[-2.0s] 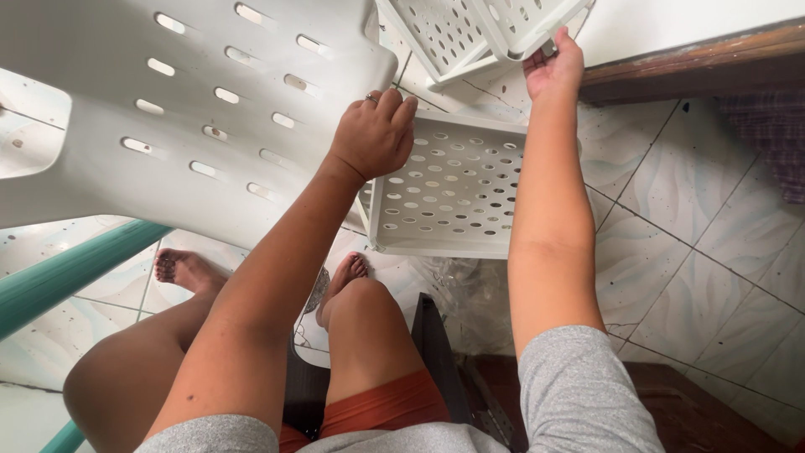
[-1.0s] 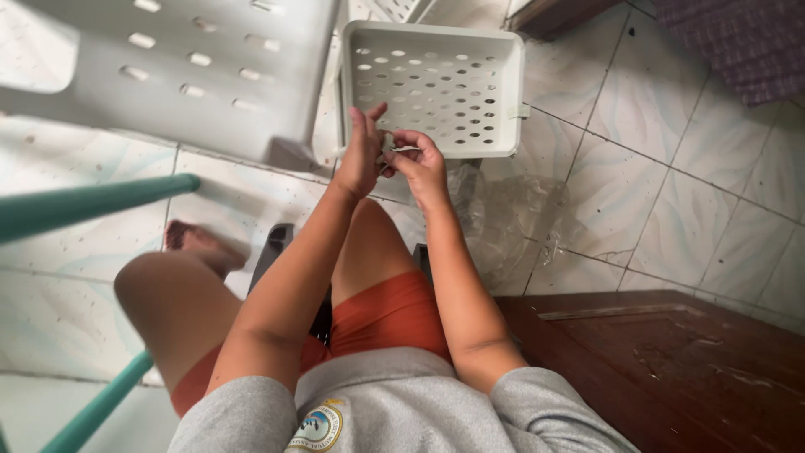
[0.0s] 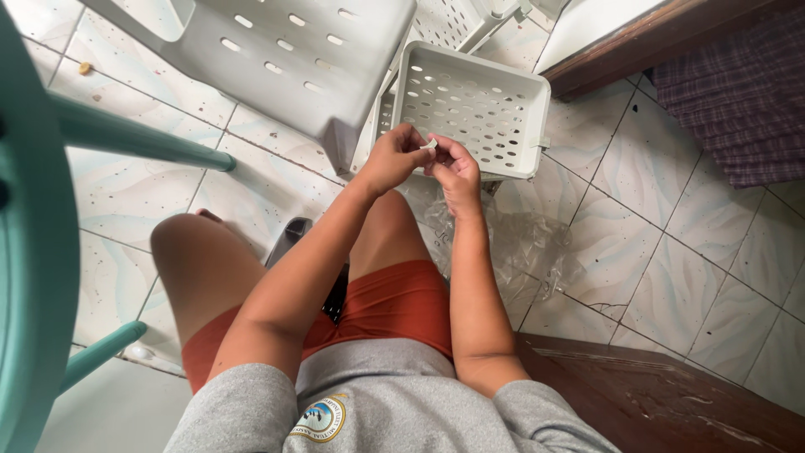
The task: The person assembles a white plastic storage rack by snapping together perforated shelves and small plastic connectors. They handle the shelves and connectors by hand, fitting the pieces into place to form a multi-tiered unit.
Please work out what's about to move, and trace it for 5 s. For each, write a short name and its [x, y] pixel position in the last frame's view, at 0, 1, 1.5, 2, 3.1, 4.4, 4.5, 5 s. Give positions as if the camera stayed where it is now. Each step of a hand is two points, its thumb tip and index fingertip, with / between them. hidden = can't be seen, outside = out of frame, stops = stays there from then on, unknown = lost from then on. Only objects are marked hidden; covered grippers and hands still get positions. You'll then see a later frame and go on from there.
small white plastic connector: [430, 147] [513, 63] hidden hidden hidden hidden hidden hidden
small white plastic connector: [408, 136] [421, 65] [421, 68] hidden outside hidden hidden hidden
left hand: [431, 151]/[422, 150] [421, 67]/[427, 50] [420, 76]/[426, 45] [419, 85]/[408, 35] [417, 92]/[413, 53] [413, 101]/[411, 66] [413, 102]/[413, 70] [398, 126]/[402, 110]
right hand: [429, 159]/[432, 137] [509, 56]/[518, 50] [505, 66]/[507, 55] [414, 72]/[414, 67] outside [426, 18]/outside [425, 21]/outside [422, 92]/[422, 89]

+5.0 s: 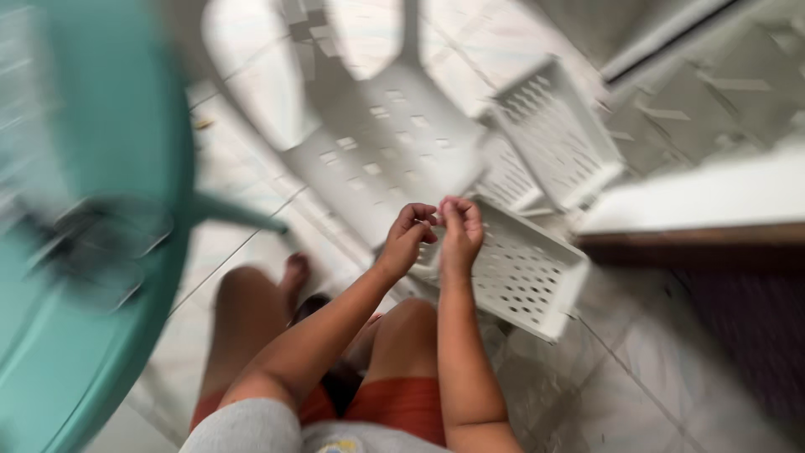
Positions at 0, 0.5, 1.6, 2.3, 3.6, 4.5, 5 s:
small white plastic connector: hidden hidden [247, 274] [564, 237] [605, 216] hidden hidden
small white plastic connector: hidden outside [146, 326] [513, 219] [517, 194] [533, 172] hidden
left hand: [425, 222]/[431, 210] [126, 401]/[109, 401] [149, 337]/[150, 307] [517, 223]/[519, 208] [515, 193]/[517, 186] [495, 205]/[500, 177] [481, 224]/[488, 188]
right hand: [451, 203]/[451, 200] [154, 314]/[152, 308] [249, 274]/[253, 252] [563, 245]/[573, 229] [605, 216]/[611, 211] [540, 176]/[541, 171] unknown

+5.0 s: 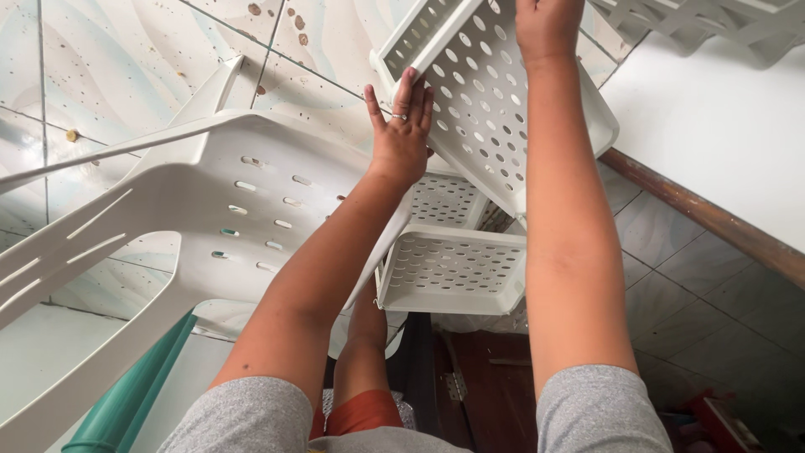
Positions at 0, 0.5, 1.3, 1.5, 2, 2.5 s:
white perforated tiered plastic rack: [455, 269] [455, 269] [486, 265] [459, 224] [468, 204] [440, 189]
left hand: [429, 143]/[428, 87] [425, 146]/[427, 97] [424, 241]/[435, 215] [395, 265]/[373, 236] [377, 231]/[373, 202] [347, 211]/[335, 182]

